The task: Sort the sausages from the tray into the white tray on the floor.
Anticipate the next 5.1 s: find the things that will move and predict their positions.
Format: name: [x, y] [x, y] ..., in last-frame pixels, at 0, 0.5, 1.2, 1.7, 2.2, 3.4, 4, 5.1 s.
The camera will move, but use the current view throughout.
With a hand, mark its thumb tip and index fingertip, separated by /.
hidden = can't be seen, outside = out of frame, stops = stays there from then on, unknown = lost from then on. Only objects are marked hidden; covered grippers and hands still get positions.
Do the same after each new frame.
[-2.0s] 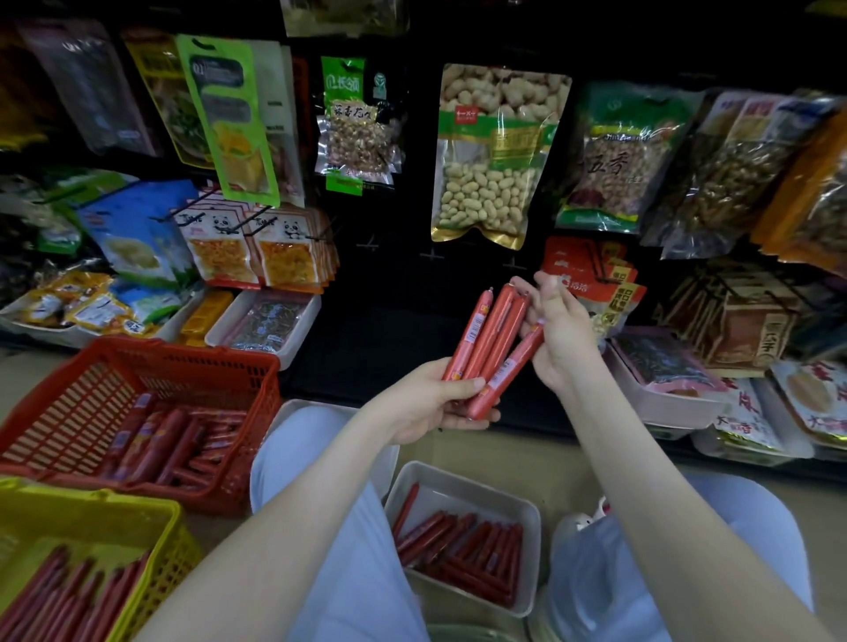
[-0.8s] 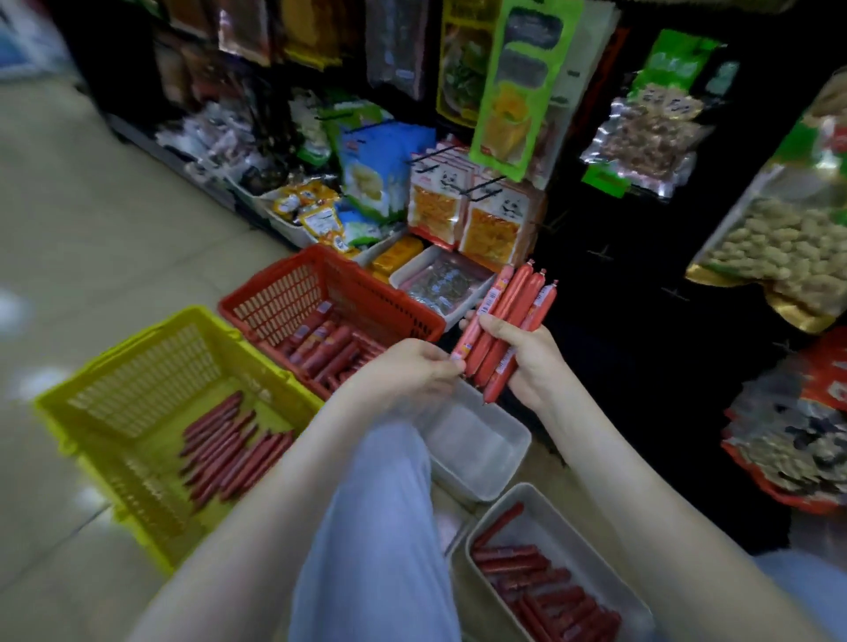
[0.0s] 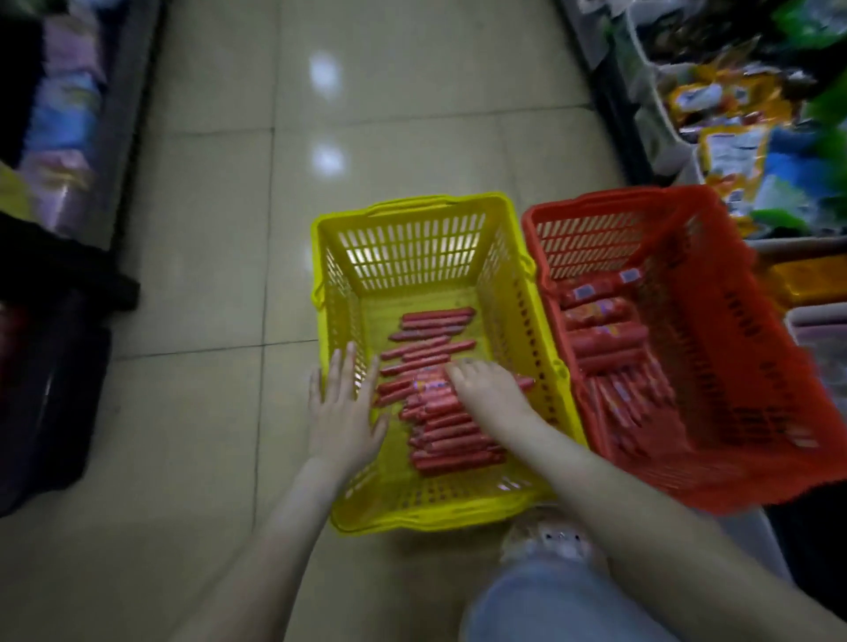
bunch of four red sausages: [443, 387] [429, 405] hidden hidden hidden hidden hidden hidden
bunch of three red sausages: hidden hidden hidden outside outside hidden hidden [441, 413]
left hand: [386, 421]/[370, 366] [382, 415]/[360, 370] outside outside outside unknown
right hand: [468, 392]/[463, 388] [441, 462]/[415, 393] outside outside outside unknown

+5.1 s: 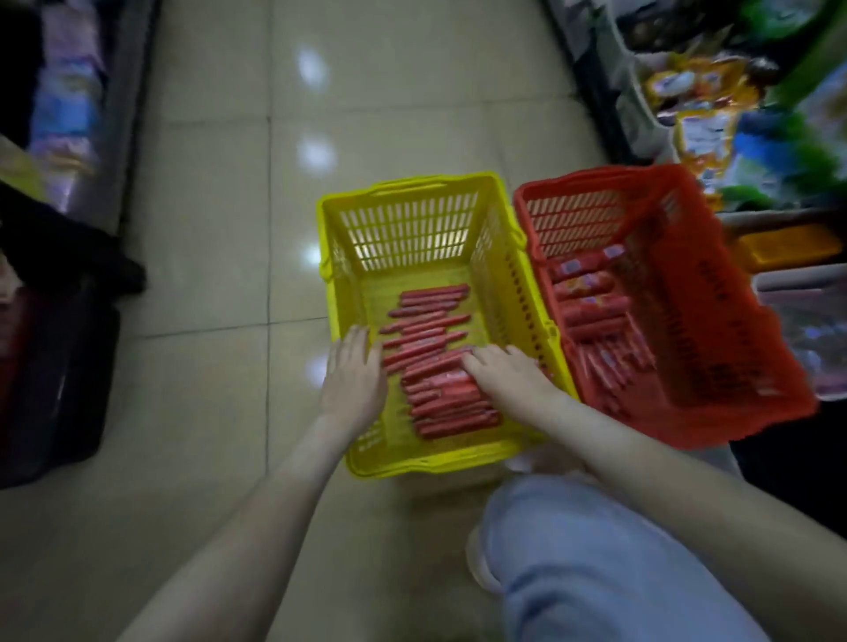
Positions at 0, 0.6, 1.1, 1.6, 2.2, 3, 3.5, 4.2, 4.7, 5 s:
left hand: [373, 394]/[369, 360] [375, 396]/[364, 380] outside/[833, 413] outside outside outside outside outside outside unknown
right hand: [489, 380]/[472, 373] [457, 392]/[437, 363] outside outside outside outside outside outside unknown

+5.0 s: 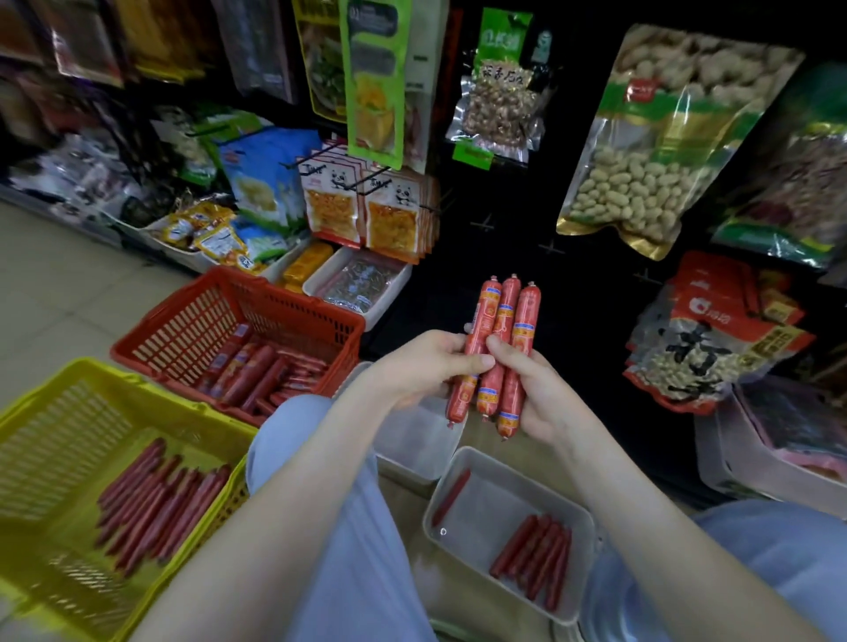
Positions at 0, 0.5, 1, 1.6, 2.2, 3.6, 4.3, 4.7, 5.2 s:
bunch of three orange-labelled sausages: [496, 352] [378, 307] [287, 370] [286, 397] hidden hidden hidden hidden hidden
handful of red sausages: [533, 556] [533, 556] [533, 556] [533, 556] [533, 556] [544, 483] [591, 457] [584, 460] [530, 434]
red sausage with blue label: hidden hidden hidden hidden hidden hidden [605, 475] [600, 476] [548, 448]
left hand: [495, 360]/[501, 358] [272, 349]/[267, 357] [231, 391]/[220, 383] [231, 387]/[215, 383] [519, 350]/[521, 338] [522, 461]/[517, 451] [605, 444]/[600, 420] [585, 436]/[578, 428] [537, 426]/[536, 402]
right hand: [486, 339]/[465, 332] [349, 316]/[350, 310] [271, 377]/[269, 369] [281, 390]/[274, 361] [528, 403]/[534, 370] [532, 480]/[540, 471] [609, 434]/[584, 427] [599, 437]/[582, 434] [533, 415]/[523, 410]

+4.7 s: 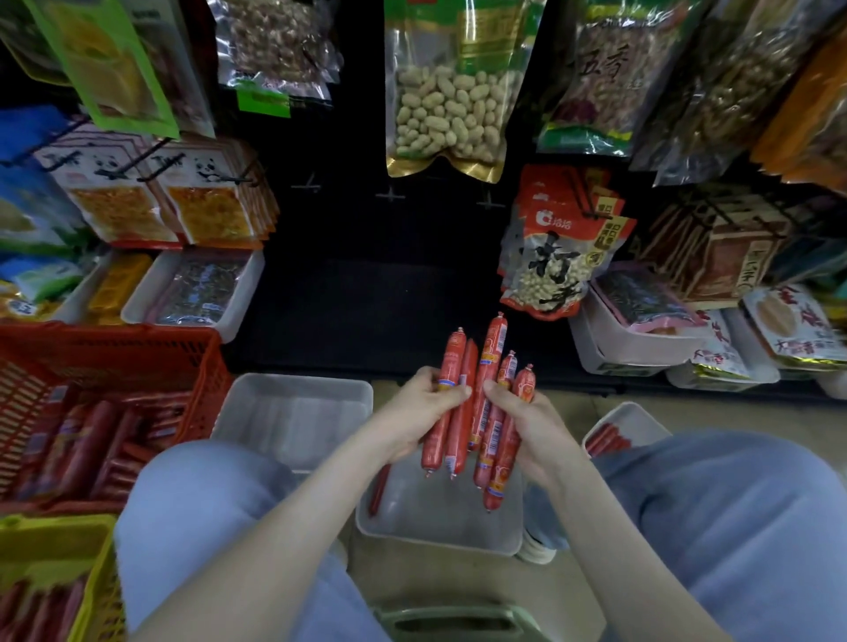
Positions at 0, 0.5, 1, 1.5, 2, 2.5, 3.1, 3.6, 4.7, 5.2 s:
handful of red sausages: [476, 410] [410, 404] [300, 415] [187, 461] [64, 482] outside outside outside outside outside
red sausage with blue label: [495, 421] [440, 413] [377, 403] [268, 356] [210, 328] outside outside hidden hidden hidden
left hand: [471, 387]/[465, 379] [423, 395]/[417, 368] [337, 411]/[335, 392] [250, 437]/[241, 409] [184, 416]/[174, 385] outside outside outside outside outside
right hand: [483, 384]/[469, 385] [414, 386]/[406, 382] [351, 362]/[363, 381] [223, 342]/[221, 378] [156, 360]/[169, 353] outside outside outside outside [97, 461]/[84, 436]

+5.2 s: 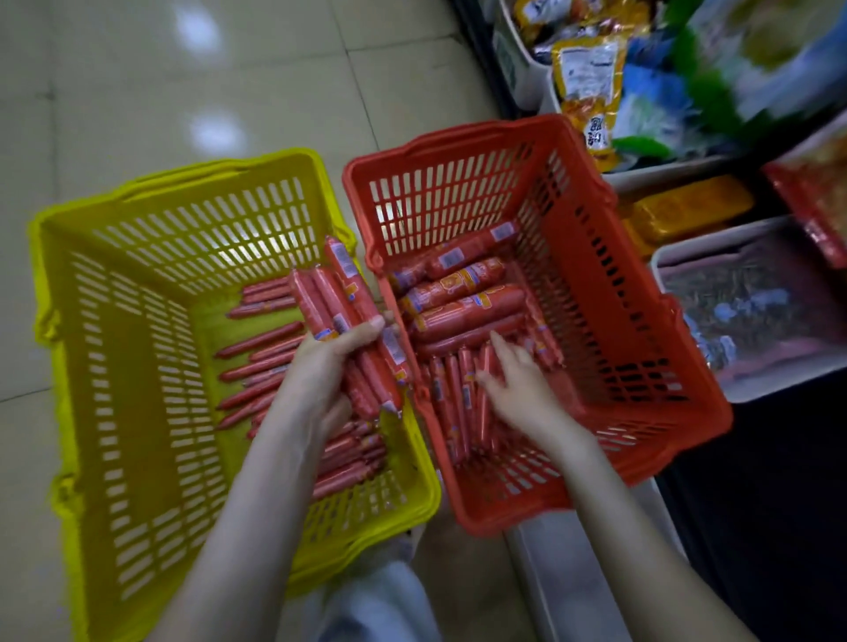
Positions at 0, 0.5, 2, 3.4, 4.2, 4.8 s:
handful of red sausages: [349, 334] [442, 351] hidden hidden hidden hidden
single thin red sausage: hidden hidden hidden outside hidden [186, 499]
left hand: [387, 328]/[395, 315] [479, 341]/[484, 319] [598, 456]/[577, 417] outside outside [187, 491]/[189, 451]
right hand: [475, 373]/[492, 327] [491, 361]/[483, 323] [634, 463]/[653, 407] outside outside [358, 542]/[327, 419]

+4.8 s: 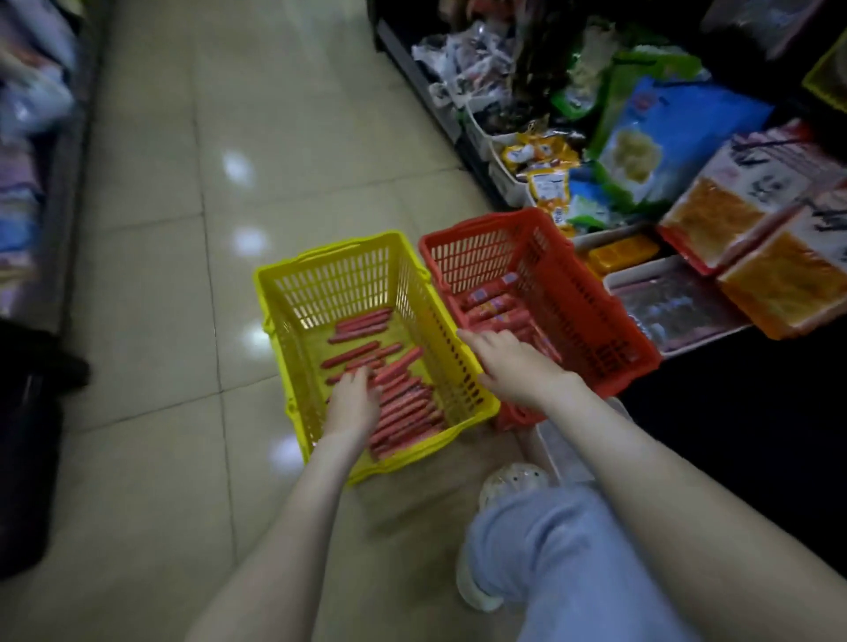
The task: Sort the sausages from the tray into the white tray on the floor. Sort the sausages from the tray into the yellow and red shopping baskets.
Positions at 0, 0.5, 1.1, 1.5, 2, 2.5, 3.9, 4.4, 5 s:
thick red sausage: hidden hidden outside outside outside outside [501, 344] [544, 338] hidden
left hand: [374, 388]/[368, 374] [497, 388]/[496, 359] outside outside outside outside [491, 334]/[470, 310] [535, 359]/[524, 323] outside
right hand: [479, 372]/[459, 323] [548, 375]/[531, 339] outside outside outside outside [528, 354]/[499, 331] [576, 361]/[561, 321] outside

